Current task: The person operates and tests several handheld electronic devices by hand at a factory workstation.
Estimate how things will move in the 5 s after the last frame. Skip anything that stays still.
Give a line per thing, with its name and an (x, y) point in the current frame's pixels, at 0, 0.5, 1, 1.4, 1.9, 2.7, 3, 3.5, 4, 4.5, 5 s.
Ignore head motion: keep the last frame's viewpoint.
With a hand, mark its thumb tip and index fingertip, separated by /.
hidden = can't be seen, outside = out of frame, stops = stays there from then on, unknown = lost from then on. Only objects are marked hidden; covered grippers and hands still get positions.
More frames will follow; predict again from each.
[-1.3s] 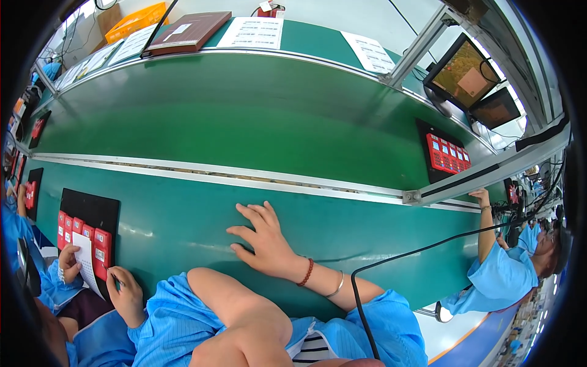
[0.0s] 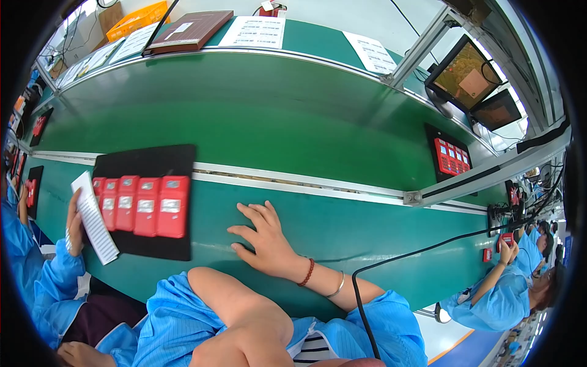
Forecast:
black tray: (143, 202) (143, 202) (165, 196) (174, 194) (181, 193) (314, 222) (310, 236) stops
red payment terminal: (98, 197) (98, 197) (115, 194) (122, 193) (128, 191) (235, 320) (262, 217) (262, 210) (258, 203) (256, 212) (256, 212)
red payment terminal: (110, 203) (110, 203) (134, 193) (142, 190) (148, 188) (293, 235) (293, 235) (293, 235) (293, 235) (295, 227) (289, 228)
red payment terminal: (127, 203) (127, 203) (151, 194) (162, 190) (170, 188) (325, 234) (325, 234) (325, 234) (325, 234) (325, 234) (329, 206)
red payment terminal: (147, 206) (147, 206) (165, 200) (179, 196) (194, 191) (352, 243) (352, 243) (352, 243) (352, 243) (363, 238) (349, 234)
red payment terminal: (172, 206) (172, 206) (172, 206) (172, 206) (225, 185) (382, 235) (378, 235) (390, 236) (382, 234) stops
left hand: outside (351, 361)/(380, 207) unknown
right hand: (237, 246)/(231, 232) (235, 242)/(229, 216) (245, 199)/(241, 199) (255, 204)/(246, 202) (233, 203)/(241, 181) (385, 241)/(393, 231) (345, 264)/(375, 227) (406, 247)/(403, 235) (340, 255)/(356, 227) (371, 255)/(379, 239) (366, 255)/(375, 243)

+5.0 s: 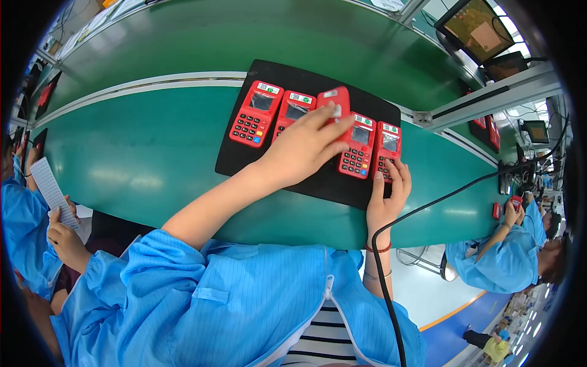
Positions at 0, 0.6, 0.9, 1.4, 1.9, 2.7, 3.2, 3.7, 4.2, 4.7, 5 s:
red payment terminal: (256, 114) (255, 116) (256, 127) stops
red payment terminal: (334, 112) (323, 144) (328, 148) (325, 135) stops
left hand: (339, 146)/(346, 113) (250, 137)/(234, 112) (259, 164)/(246, 127) (277, 188)/(268, 146) (266, 168)/(267, 140) (275, 175)/(281, 140) (293, 189)/(297, 146) (291, 185)/(295, 144) stops
right hand: (375, 175)/(384, 162) (346, 178)/(384, 146) (332, 180)/(371, 138) (364, 164)/(393, 147) (372, 181)/(388, 163) (362, 188)/(379, 158) (351, 197)/(370, 161) (350, 192)/(368, 159) stops

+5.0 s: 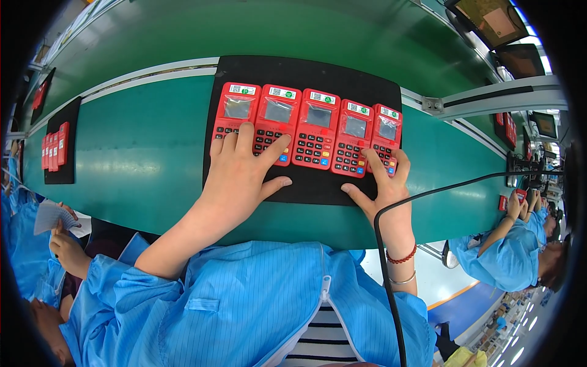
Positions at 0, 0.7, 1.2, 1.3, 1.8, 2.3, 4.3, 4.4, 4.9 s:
left hand: (279, 179)/(282, 138) (279, 179)/(283, 139) (279, 178)/(283, 139) (279, 178)/(283, 139) (279, 179)/(283, 138) (278, 179)/(283, 138) (261, 165)/(263, 126) (265, 164)/(268, 125) (272, 167)/(273, 125)

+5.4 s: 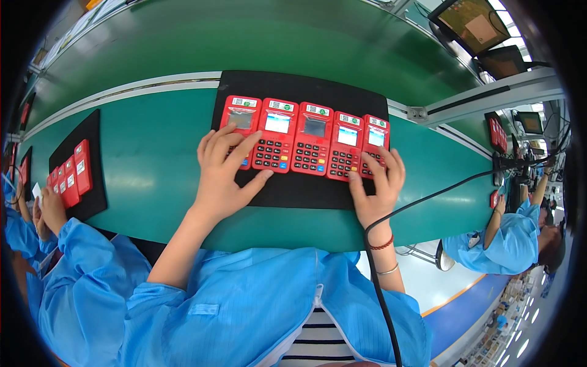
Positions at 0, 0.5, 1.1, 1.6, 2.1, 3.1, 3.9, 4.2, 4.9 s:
left hand: (263, 173)/(260, 135) (261, 166)/(258, 132) (249, 156)/(241, 129) (249, 147)/(232, 116) (246, 143)/(233, 114) (220, 141)/(216, 126) (244, 149)/(230, 114) (249, 147)/(234, 108) (252, 150)/(237, 115)
right hand: (352, 175)/(364, 156) (373, 181)/(380, 165) (333, 182)/(342, 159) (323, 176)/(327, 159) (328, 170)/(332, 153) (380, 162)/(388, 140) (332, 155)/(353, 124) (326, 156)/(346, 122) (295, 150)/(305, 126)

